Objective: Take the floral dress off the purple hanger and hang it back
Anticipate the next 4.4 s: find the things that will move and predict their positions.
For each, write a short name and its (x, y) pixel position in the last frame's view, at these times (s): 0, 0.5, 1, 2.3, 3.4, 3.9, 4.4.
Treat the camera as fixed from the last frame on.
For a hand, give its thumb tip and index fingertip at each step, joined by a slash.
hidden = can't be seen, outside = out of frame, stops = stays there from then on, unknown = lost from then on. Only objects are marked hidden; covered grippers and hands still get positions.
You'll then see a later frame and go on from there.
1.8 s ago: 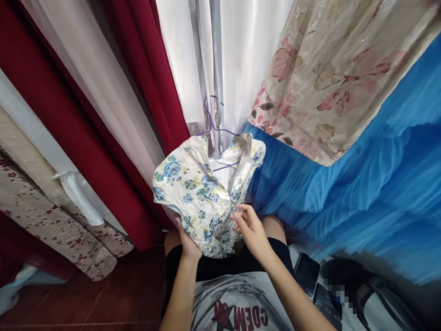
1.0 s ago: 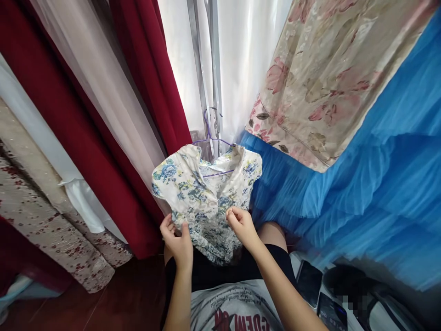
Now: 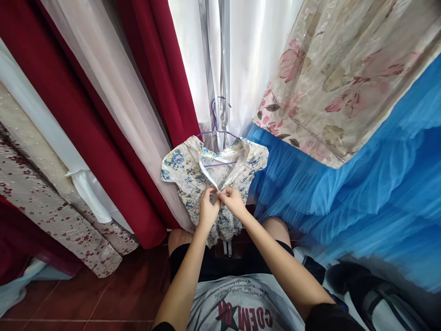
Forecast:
white dress with blue floral print: (215, 186) (217, 187) (220, 194) (230, 224) (249, 185) (226, 187) (225, 190)
left hand: (217, 199)/(216, 192) (231, 206)/(233, 205) (217, 173)/(217, 163) (231, 198)/(236, 204) (233, 202)/(225, 208) (167, 185)/(167, 186) unknown
right hand: (218, 192)/(221, 199) (219, 153)/(224, 161) (222, 150)/(224, 157) (231, 237)/(226, 212) (264, 132)/(267, 132) (239, 140)/(238, 141) (245, 139)/(244, 142)

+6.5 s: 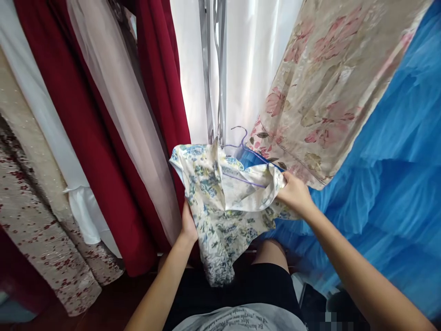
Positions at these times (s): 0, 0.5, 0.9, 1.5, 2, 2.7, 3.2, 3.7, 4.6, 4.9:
white dress with blue floral print: (222, 207) (229, 213) (222, 212) (229, 207) (224, 205) (229, 209) (229, 206) (233, 202) (235, 251) (241, 256)
purple wire hanger: (243, 158) (225, 161) stops
right hand: (270, 188)/(275, 183) (270, 186)/(269, 166) (232, 230)/(231, 235) (232, 239)/(235, 248) (232, 201)/(239, 209) (231, 170)/(235, 178) (228, 176)/(235, 182) (229, 201)/(233, 206) (247, 216)/(227, 227) (255, 232)/(242, 227)

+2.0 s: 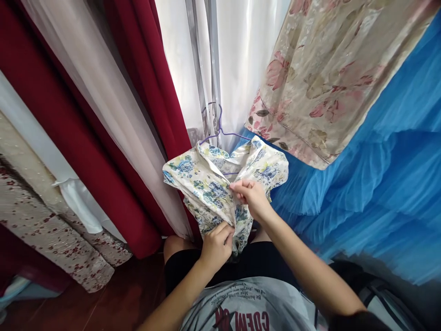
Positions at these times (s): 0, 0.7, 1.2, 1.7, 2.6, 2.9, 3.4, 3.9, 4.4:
white dress with blue floral print: (222, 190) (226, 195) (226, 192) (232, 187) (234, 235) (240, 239) (245, 239) (218, 197) (227, 198)
left hand: (230, 232)/(236, 235) (220, 170)/(220, 155) (220, 147)/(219, 148) (177, 180)/(178, 181) (246, 199)/(247, 200) (233, 218)/(235, 231) (217, 292)/(210, 279) (181, 173)/(177, 179) (193, 158)/(185, 169)
right hand: (229, 186)/(237, 194) (227, 153)/(232, 161) (224, 160)/(232, 166) (227, 187)/(231, 191) (246, 200)/(226, 212) (253, 216)/(241, 212) (252, 194)/(253, 191) (238, 159)/(238, 152) (258, 165)/(259, 141)

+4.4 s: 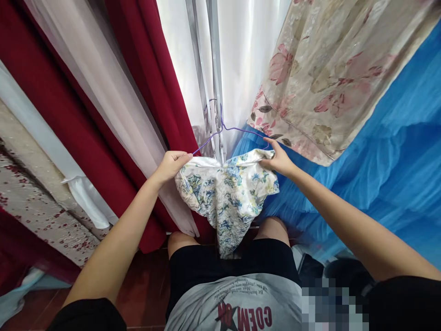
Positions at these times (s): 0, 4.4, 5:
white dress with blue floral print: (229, 195) (213, 199) (213, 198)
left hand: (195, 155)/(187, 166) (198, 221)/(217, 214) (221, 235)/(216, 223)
right hand: (260, 162)/(262, 138) (250, 228)/(242, 230) (227, 210)/(232, 216)

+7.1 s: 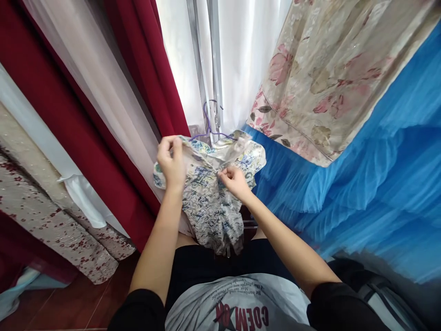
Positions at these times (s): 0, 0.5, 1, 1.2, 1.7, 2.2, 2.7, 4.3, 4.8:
white dress with blue floral print: (214, 191) (227, 198) (235, 230) (251, 244) (251, 194) (223, 194) (224, 190) (134, 267) (188, 224)
purple wire hanger: (211, 137) (211, 137) (211, 137) (211, 137) (211, 137) (211, 137) (211, 137) (100, 209) (208, 173)
left hand: (176, 140)/(181, 144) (179, 184)/(182, 190) (251, 203)/(252, 195) (249, 226)/(251, 226) (237, 210)/(242, 209) (194, 193)/(192, 194) (162, 174)/(163, 178) (140, 144)/(155, 175) unknown
right hand: (218, 173)/(224, 178) (235, 195)/(239, 200) unknown

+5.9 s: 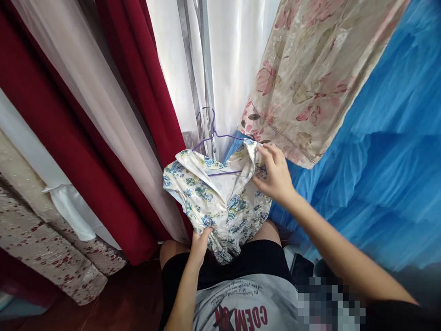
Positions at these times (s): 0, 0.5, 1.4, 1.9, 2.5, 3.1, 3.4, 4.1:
white dress with blue floral print: (219, 200) (220, 197) (223, 195) (223, 192) (223, 189) (219, 189) (223, 191) (247, 224)
left hand: (212, 226)/(207, 216) (218, 234)/(212, 221) (207, 232)/(199, 227) (232, 223)/(234, 225) (223, 194)/(225, 191) (174, 144)/(179, 150) (162, 184)/(165, 195) (245, 206)/(248, 213)
right hand: (253, 176)/(256, 152) (231, 211)/(233, 221) (233, 220)/(237, 226) (231, 190)/(236, 195) (223, 155)/(228, 160) (223, 177)/(229, 182) (227, 195)/(233, 200) (246, 210)/(244, 217)

